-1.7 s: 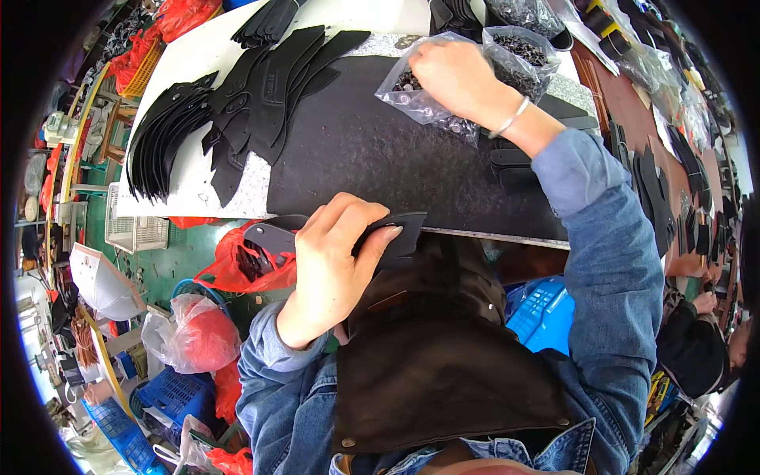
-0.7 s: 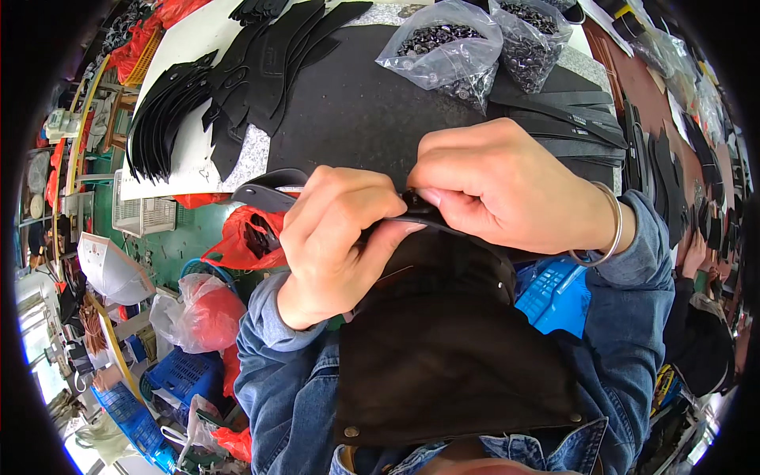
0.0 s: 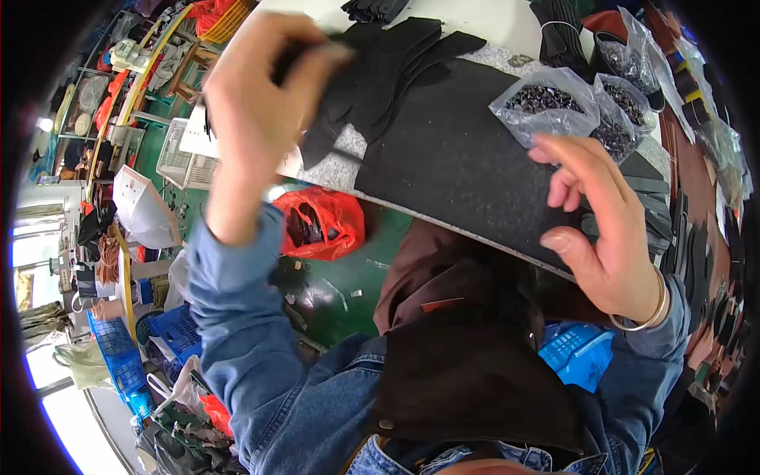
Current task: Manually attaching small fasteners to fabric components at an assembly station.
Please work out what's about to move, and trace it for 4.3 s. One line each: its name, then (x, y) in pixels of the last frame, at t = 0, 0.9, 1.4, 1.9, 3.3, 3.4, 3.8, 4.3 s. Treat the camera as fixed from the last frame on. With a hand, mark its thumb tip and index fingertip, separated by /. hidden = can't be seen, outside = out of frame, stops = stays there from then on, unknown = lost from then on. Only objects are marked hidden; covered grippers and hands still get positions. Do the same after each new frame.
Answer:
black leather piece with strap: hidden (451, 282) (471, 285) (468, 264) (486, 310) stops
left hand: (334, 50)/(314, 35) (465, 305)/(461, 269) (485, 302)/(488, 286) (500, 316)/(505, 308) (504, 328)/(505, 318) stops
right hand: (540, 235)/(538, 141) (472, 273)/(476, 297) (503, 289)/(496, 292) (506, 308)/(509, 307) (512, 319)/(508, 325) (511, 319)/(508, 327) (512, 311)/(498, 331) (516, 320)/(507, 324)

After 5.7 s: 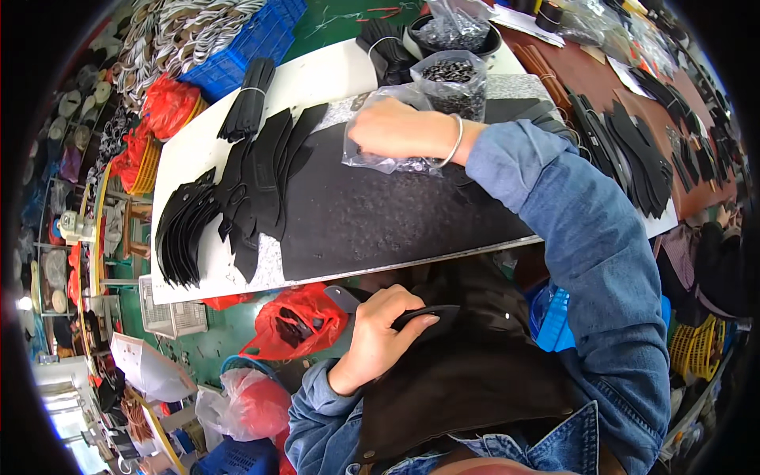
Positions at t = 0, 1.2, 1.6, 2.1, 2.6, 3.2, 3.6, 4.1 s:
black leather piece with strap: (404, 317) (383, 282) (383, 294) (179, 199) hidden hidden hidden hidden
curved black leather panel: hidden hidden hidden (249, 193) (267, 167) (426, 207) (421, 229) (426, 224)
narrow black leather strap: hidden hidden hidden hidden hidden (508, 149) (460, 158) (435, 231)
left hand: (431, 319)/(419, 310) (427, 290)/(409, 278) (415, 289)/(400, 276) (194, 176)/(182, 184) (274, 199)/(250, 202) (364, 263)/(347, 250) (360, 280)/(359, 256) (355, 279)/(366, 249)
right hand: (370, 143)/(375, 140) (410, 263)/(423, 265) (417, 304)/(412, 268) (418, 248)/(381, 187) (495, 167)/(474, 138) (522, 149)/(514, 135) (508, 139)/(490, 134) (509, 212)/(488, 152)

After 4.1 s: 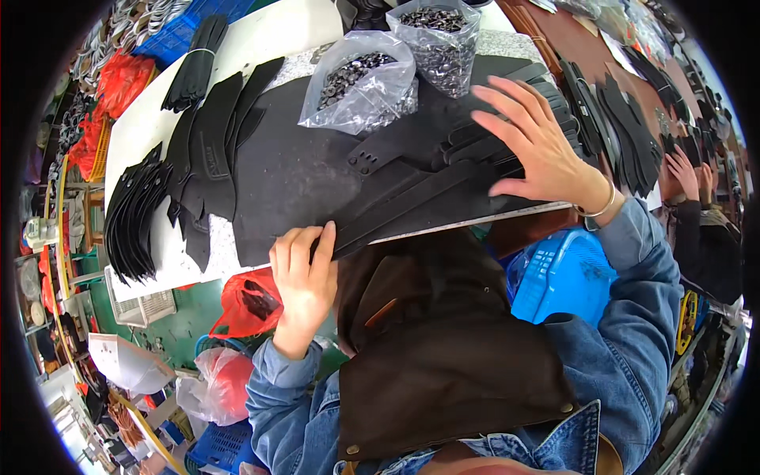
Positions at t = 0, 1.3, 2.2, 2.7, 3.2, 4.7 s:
curved black leather panel: (398, 190) (389, 195) (396, 221) (392, 235) (434, 219) (385, 253)
narrow black leather strap: (410, 199) (410, 197) (398, 207) (393, 229) (437, 236) hidden
left hand: (320, 258)/(330, 224) (332, 263)/(346, 241) (353, 237)/(354, 218) (381, 260)/(388, 221) (390, 274)/(388, 250) (385, 268)/(364, 259)
right hand: (496, 181)/(478, 112) (425, 26)/(430, 24) (426, 183)/(424, 179) (402, 250)/(413, 229) (361, 73)/(350, 69) (386, 304)/(384, 250)

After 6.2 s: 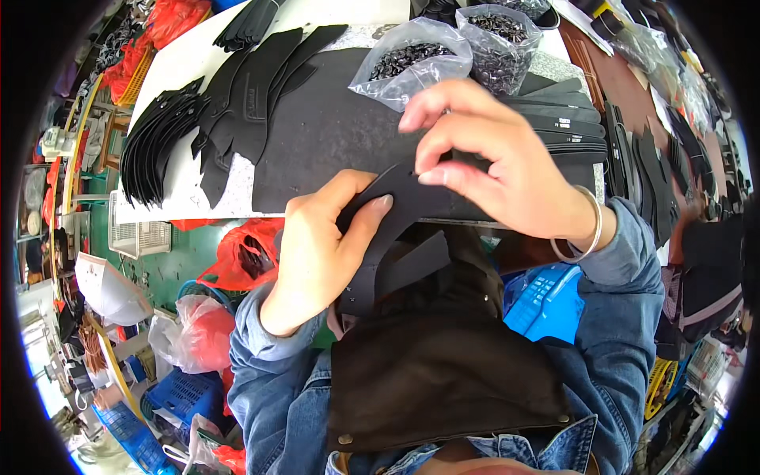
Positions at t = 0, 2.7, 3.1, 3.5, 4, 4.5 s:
curved black leather panel: (380, 226) (357, 234) (75, 192) hidden hidden hidden
curved black leather panel: (254, 93) (254, 93) (254, 93) (257, 89) (421, 155) (424, 165)
narrow black leather strap: hidden hidden hidden hidden (571, 92) (545, 71)
left hand: (381, 202)/(380, 189) (382, 234)/(371, 216) (118, 78)/(112, 75) (256, 127)/(235, 129) (306, 195)/(281, 179) (368, 219)/(358, 197)
right hand: (429, 174)/(436, 162) (376, 254)/(396, 222) (431, 196)/(404, 103) (514, 151)/(505, 90) (569, 126)/(568, 113) (585, 106)/(577, 87)

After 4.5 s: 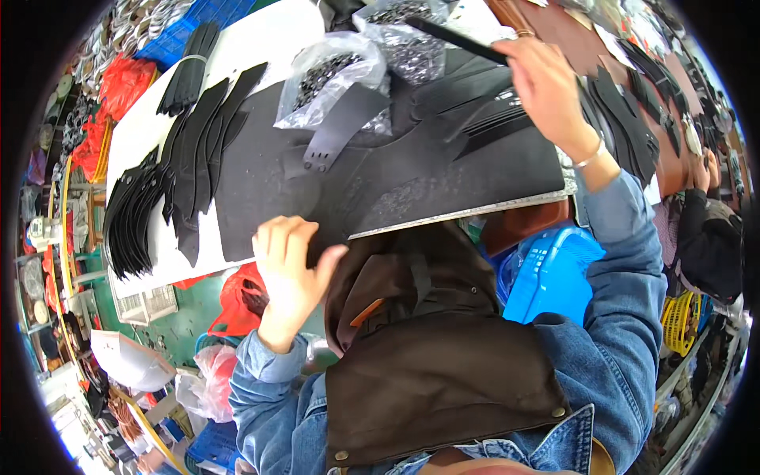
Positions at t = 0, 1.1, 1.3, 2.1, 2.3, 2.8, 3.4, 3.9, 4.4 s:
curved black leather panel: (362, 178) (337, 250) (337, 250) (357, 187) (359, 187) (314, 227) (294, 268) (348, 232) (352, 228)
narrow black leather strap: (461, 42) (549, 28) (554, 23) (375, 179) (376, 180) (341, 191) (320, 241) (383, 203) (381, 206)
clear plastic bag of rivet caps: (330, 81) (330, 81) (330, 81) (330, 81) (330, 81) (330, 81) (330, 81) (330, 81) (348, 75)
left hand: (330, 243)/(312, 227) (470, 169)/(469, 108) (451, 167)/(450, 111) (322, 263)/(320, 233) (310, 264)/(321, 237) (301, 231)/(299, 211) (336, 263)/(327, 223) (342, 276)/(337, 256) (337, 278)/(333, 259)
right hand: (516, 63)/(499, 46) (553, 7)/(549, 8) (555, 1)/(549, 0) (409, 23)/(416, 19) (401, 14)/(407, 11) (353, 160)/(356, 147) (338, 244)/(329, 231) (309, 105)/(316, 88) (376, 123)/(389, 119)

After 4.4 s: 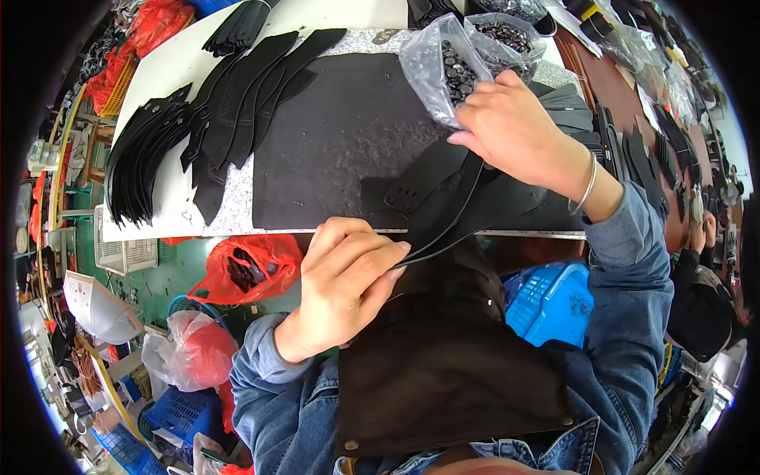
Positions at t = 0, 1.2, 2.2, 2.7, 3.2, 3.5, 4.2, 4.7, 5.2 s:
curved black leather panel: (451, 223) (442, 245) (430, 232) (430, 232) (437, 225) (432, 243) (428, 245) (453, 256) (412, 253)
narrow black leather strap: (461, 208) (424, 239) (377, 205) (410, 244) (433, 272) (436, 263) hidden hidden hidden
left hand: (391, 268)/(404, 248) (427, 243)/(412, 233) (270, 245)/(222, 225) (382, 220)/(377, 203) (396, 212)/(387, 202) (401, 207)/(392, 198) (438, 243)/(412, 224) (401, 246)/(391, 236) (403, 240)/(393, 233)
right hand: (460, 126)/(471, 126) (406, 216)/(411, 209) (486, 200)/(491, 187) (491, 35)/(487, 36) (514, 29)/(518, 26) (463, 181)/(468, 172) (445, 225)/(469, 214) (653, 175)/(556, 262) (446, 66)/(444, 57)

